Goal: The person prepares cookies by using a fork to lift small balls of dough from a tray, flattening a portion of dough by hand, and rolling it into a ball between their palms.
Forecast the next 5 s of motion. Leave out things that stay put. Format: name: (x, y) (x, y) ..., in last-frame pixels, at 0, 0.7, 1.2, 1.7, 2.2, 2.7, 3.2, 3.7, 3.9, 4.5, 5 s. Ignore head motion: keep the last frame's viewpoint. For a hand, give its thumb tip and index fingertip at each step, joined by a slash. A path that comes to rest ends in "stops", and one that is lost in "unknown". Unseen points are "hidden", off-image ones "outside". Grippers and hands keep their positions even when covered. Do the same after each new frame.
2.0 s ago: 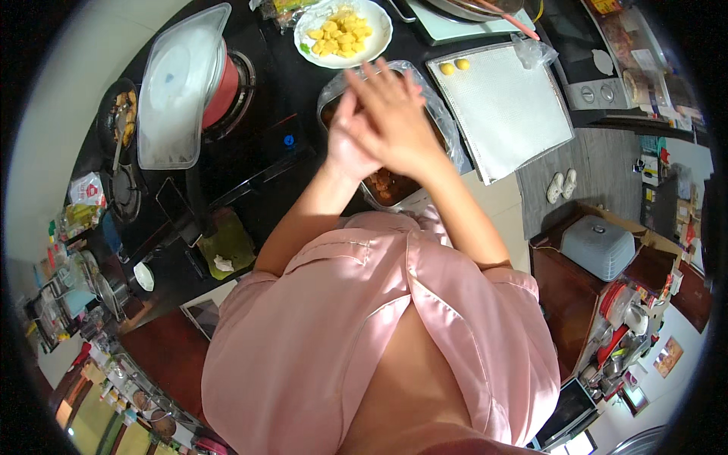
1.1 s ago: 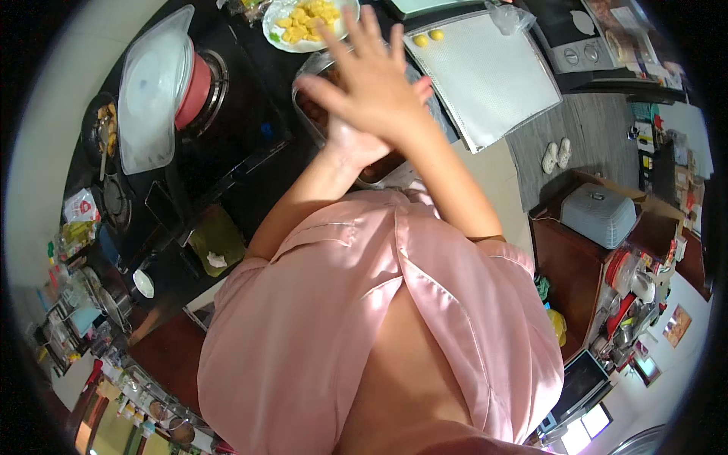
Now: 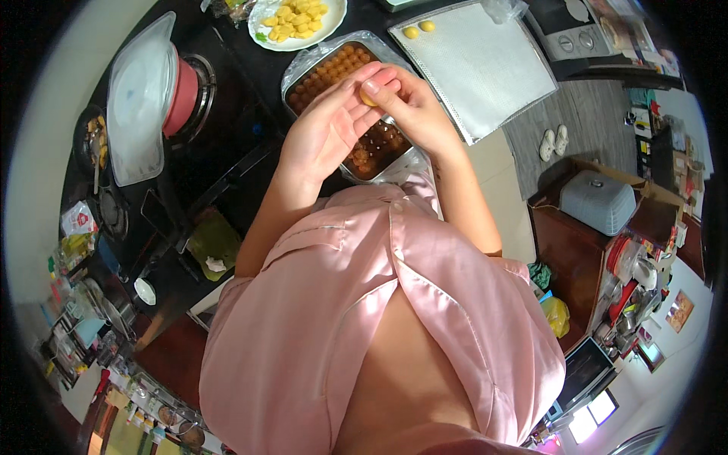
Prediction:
yellow dough ball: (369, 97) (368, 87) (373, 96) (373, 94) (299, 89) (310, 131) (315, 131) (314, 131) (318, 135) stops
metal fork: (413, 143) (413, 143) (413, 143) (404, 132) (399, 126) (403, 100) (398, 103) (406, 125) (406, 123) (396, 131) (381, 137)
left hand: (353, 82)/(379, 67) (341, 81)/(373, 61) (346, 82)/(377, 71) (345, 90)/(379, 78) (286, 88)/(306, 73) (298, 128)/(312, 117) (297, 124)/(320, 118) (296, 126)/(319, 120) (306, 132)/(321, 125) (312, 137)/(322, 128) (310, 137)/(319, 131)
right hand: (365, 87)/(358, 73) (356, 95)/(363, 69) (374, 89)/(367, 64) (358, 99)/(362, 86) (401, 120)/(412, 111) (417, 100)/(414, 98) (410, 99)/(408, 94) (419, 127)/(421, 123) (419, 123)/(421, 119) (405, 132)/(406, 126) (390, 138)/(390, 129)

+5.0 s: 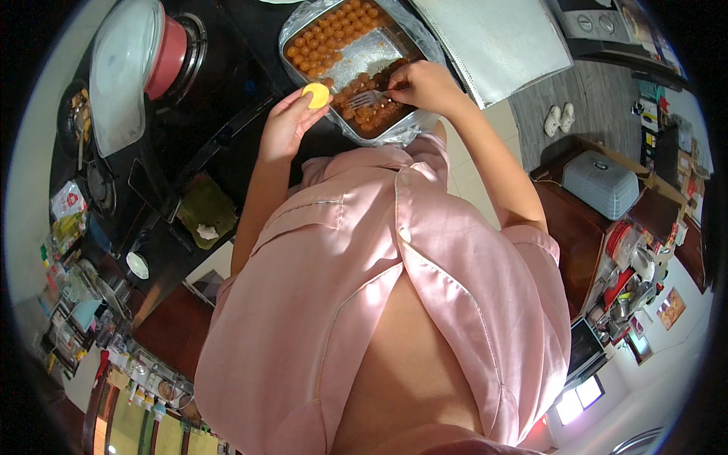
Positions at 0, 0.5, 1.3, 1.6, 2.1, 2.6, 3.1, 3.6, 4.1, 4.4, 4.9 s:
yellow dough ball: (315, 96) (313, 94) (338, 70) (357, 83) (375, 95) (380, 98) (378, 95) (380, 89) (395, 95) (403, 92) (426, 92)
metal fork: (386, 96) (380, 95) (416, 83) (404, 93) hidden hidden hidden hidden hidden hidden hidden
brown filling ball: hidden hidden (337, 69) (355, 82) (372, 95) (376, 97) hidden hidden hidden hidden hidden
left hand: (308, 94)/(318, 88) (301, 94)/(313, 87) (332, 69)/(344, 56) (348, 83)/(349, 49) (357, 99)/(371, 78) (355, 96)/(375, 92) (362, 95)/(374, 96) (361, 85)/(369, 87) (379, 90)/(394, 98) (390, 83)/(404, 89) (416, 88)/(426, 95)
right hand: (394, 97)/(395, 88) (388, 94)/(389, 88) (422, 86)/(425, 82) (408, 99)/(406, 83) (381, 122)/(369, 70) (391, 118)/(385, 70) (373, 122)/(369, 75) (373, 107)/(367, 65) (382, 122)/(371, 65) (386, 108)/(379, 52) (422, 106)/(401, 60)

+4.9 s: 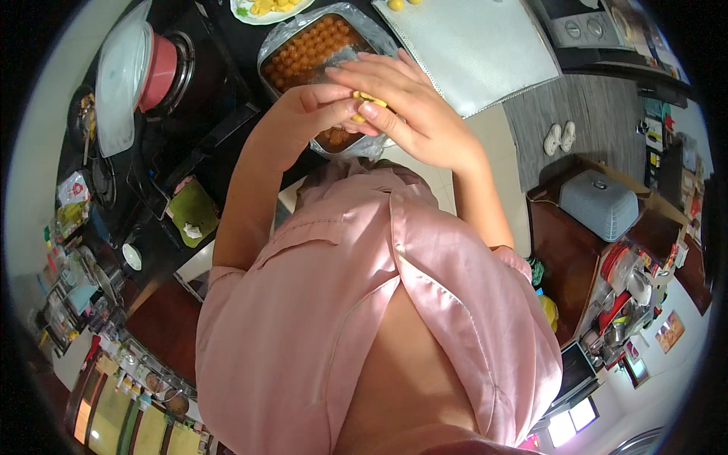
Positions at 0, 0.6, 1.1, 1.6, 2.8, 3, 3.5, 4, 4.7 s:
yellow dough ball: (367, 105) (373, 101) (377, 95) (381, 92) (349, 67) (344, 63) stops
left hand: (356, 101)/(374, 107) (356, 89)/(375, 100) (358, 75)/(380, 90) (355, 76)/(385, 82) (322, 61)/(354, 50) (323, 62)/(348, 50) (324, 60)/(348, 45) (333, 57)/(358, 41) (327, 43)/(353, 30)
right hand: (359, 119)/(339, 75) (346, 114)/(343, 54) (354, 104)/(364, 53) (356, 101)/(351, 60) (325, 79)/(336, 32) (331, 67)/(330, 33) (357, 57)/(345, 31) (342, 59)/(345, 25) (353, 49)/(338, 26)

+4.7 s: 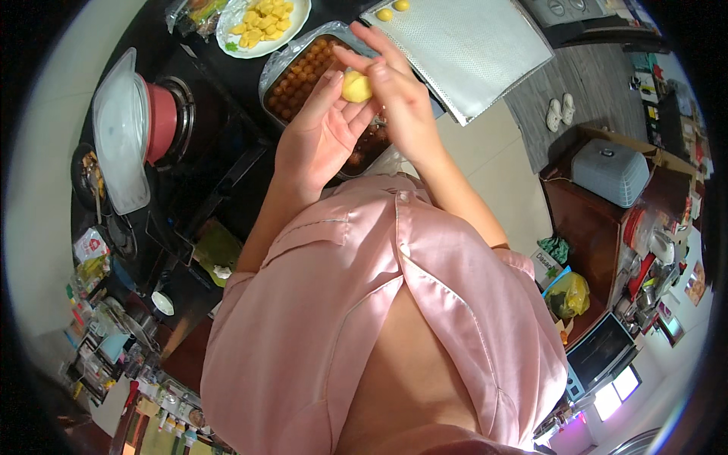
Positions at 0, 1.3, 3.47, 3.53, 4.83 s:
yellow dough ball: (356, 86) (367, 87) (367, 98) (364, 97) hidden
left hand: (334, 72)/(355, 52) (340, 75)/(368, 66) (354, 74)/(383, 85) (350, 75)/(382, 85) (317, 62)/(382, 42)
right hand: (362, 75)/(342, 52) (355, 100)/(346, 62) (356, 118)/(345, 72) (358, 116)/(346, 71) (294, 112)/(292, 47)

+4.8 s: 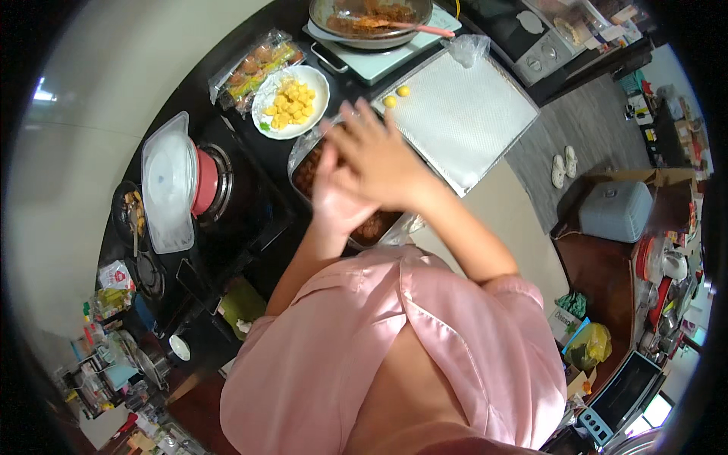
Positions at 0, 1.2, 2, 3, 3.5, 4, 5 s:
left hand: (332, 149)/(383, 130) (321, 145)/(372, 123) (308, 140)/(364, 119) (316, 142)/(368, 122) (339, 142)/(395, 136) (323, 137)/(379, 125) (324, 137)/(386, 126)
right hand: (315, 191)/(313, 137) (306, 222)/(290, 171) (324, 159)/(314, 129) (312, 199)/(307, 144) (299, 181)/(294, 131) (288, 214)/(271, 161) (290, 182)/(280, 130)

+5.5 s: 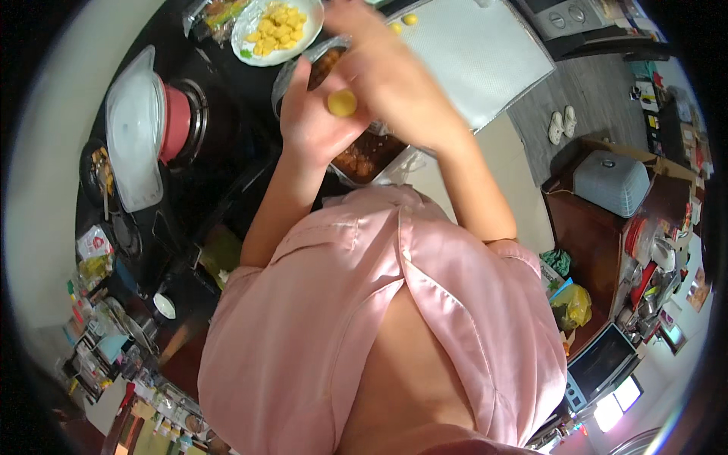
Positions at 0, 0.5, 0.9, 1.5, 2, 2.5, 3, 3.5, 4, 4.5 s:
yellow dough ball: (341, 104) (352, 85) (351, 78) (435, 16) (423, 11) stops
crumpled clear plastic bag: outside outside outside outside outside outside outside (245, 8) (246, 30) (245, 32)
small yellow dough piece: hidden hidden hidden hidden hidden hidden hidden hidden (293, 29) (293, 50)
left hand: (301, 56)/(367, 33) (337, 49)/(377, 39) (338, 46)/(374, 38) (330, 63)/(363, 64) (304, 82)/(332, 71) (293, 92)/(318, 78) (250, 93)/(267, 80) (251, 49)/(249, 31) (259, 45)/(244, 27) (276, 50)/(285, 47)
right hand: (345, 60)/(342, 10) (441, 50)/(412, 45) (390, 86)/(397, 55) (428, 26)/(439, 23) (416, 20)/(427, 13) (489, 0)/(488, 2) (422, 31)/(410, 33) (267, 31)/(273, 34) (297, 27)/(296, 21) (302, 59)/(302, 46)

